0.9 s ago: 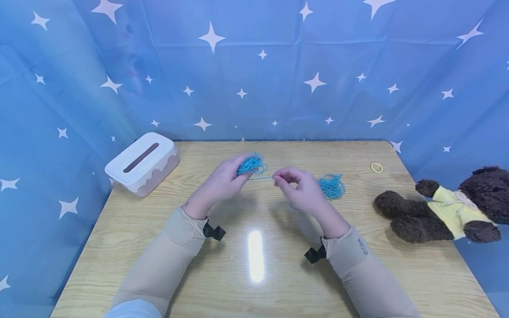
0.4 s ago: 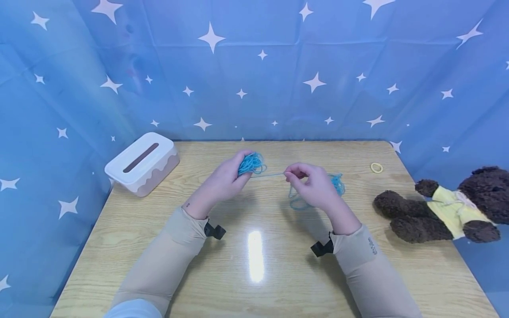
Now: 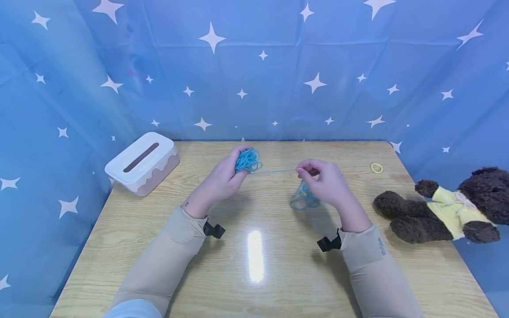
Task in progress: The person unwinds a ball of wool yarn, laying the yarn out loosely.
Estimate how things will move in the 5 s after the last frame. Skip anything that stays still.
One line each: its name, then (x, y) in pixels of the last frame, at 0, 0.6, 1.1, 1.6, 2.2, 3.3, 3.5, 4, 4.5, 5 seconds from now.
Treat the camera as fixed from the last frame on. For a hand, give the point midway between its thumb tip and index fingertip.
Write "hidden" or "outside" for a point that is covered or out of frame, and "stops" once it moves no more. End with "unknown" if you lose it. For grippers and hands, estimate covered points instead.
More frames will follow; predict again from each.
ball of blue yarn: (247, 161) (242, 155) (234, 150) (244, 157) (256, 166) (242, 155) (242, 156) (246, 158) (245, 159) (249, 161)
left hand: (256, 157) (250, 150) (244, 147) (253, 151) (265, 163) (250, 149) (249, 149) (253, 150) (253, 152) (258, 155)
right hand: (305, 171) (334, 167) (358, 179) (308, 166) (254, 193) (296, 169) (310, 161) (345, 151) (347, 171) (300, 167)

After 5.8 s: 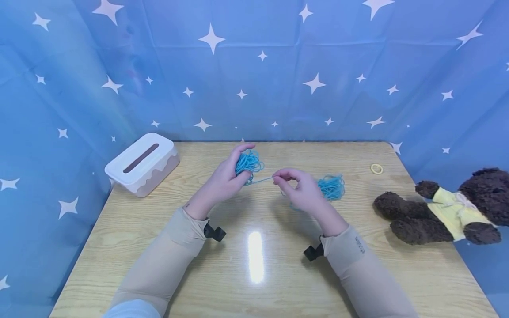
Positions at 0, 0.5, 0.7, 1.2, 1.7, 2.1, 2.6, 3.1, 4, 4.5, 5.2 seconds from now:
right hand: (280, 178) (321, 157) (336, 153) (352, 166) (330, 169) (270, 181) (260, 190) (280, 176) (337, 149) (354, 155) (305, 172)

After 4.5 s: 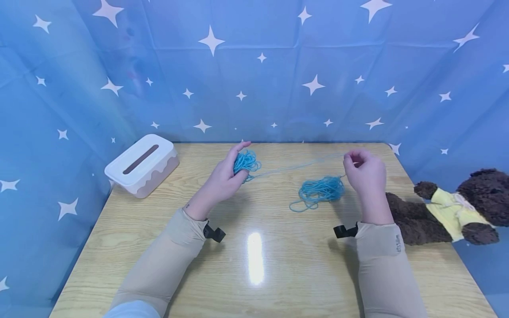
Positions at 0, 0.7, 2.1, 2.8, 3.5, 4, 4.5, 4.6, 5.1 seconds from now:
left hand: (255, 154) (258, 157) (257, 156) (256, 155) (261, 158) (263, 162) stops
right hand: (353, 156) (304, 173) (319, 155) (352, 159) (289, 169) (270, 184) (299, 169) (305, 165) (343, 152)

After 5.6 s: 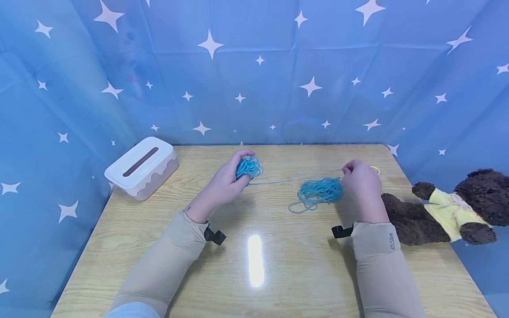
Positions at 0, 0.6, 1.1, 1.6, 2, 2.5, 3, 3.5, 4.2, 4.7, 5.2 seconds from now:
right hand: (351, 169) (273, 180) (262, 193) (290, 174) (325, 155) (352, 158) (344, 174) (268, 184) (280, 179) (315, 160) (348, 158)

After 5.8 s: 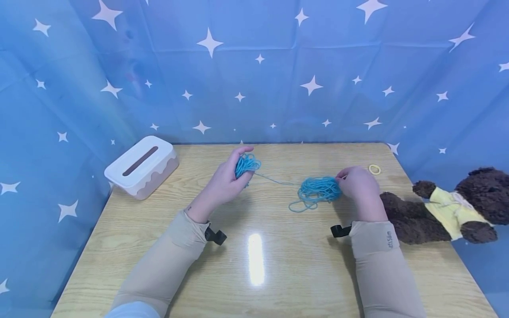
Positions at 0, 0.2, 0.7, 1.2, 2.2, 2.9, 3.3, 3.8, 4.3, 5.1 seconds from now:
right hand: (344, 178) (330, 168) (266, 182) (296, 166) (354, 157) (315, 167) (265, 186) (276, 183) (307, 164) (349, 158)

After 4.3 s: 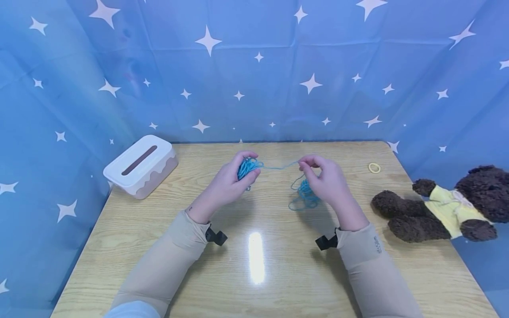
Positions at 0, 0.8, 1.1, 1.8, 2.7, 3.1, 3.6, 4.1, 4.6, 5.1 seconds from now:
right hand: (306, 163) (349, 157) (346, 172) (265, 186) (310, 157) (335, 155) (347, 170) (318, 165) (263, 186) (285, 177)

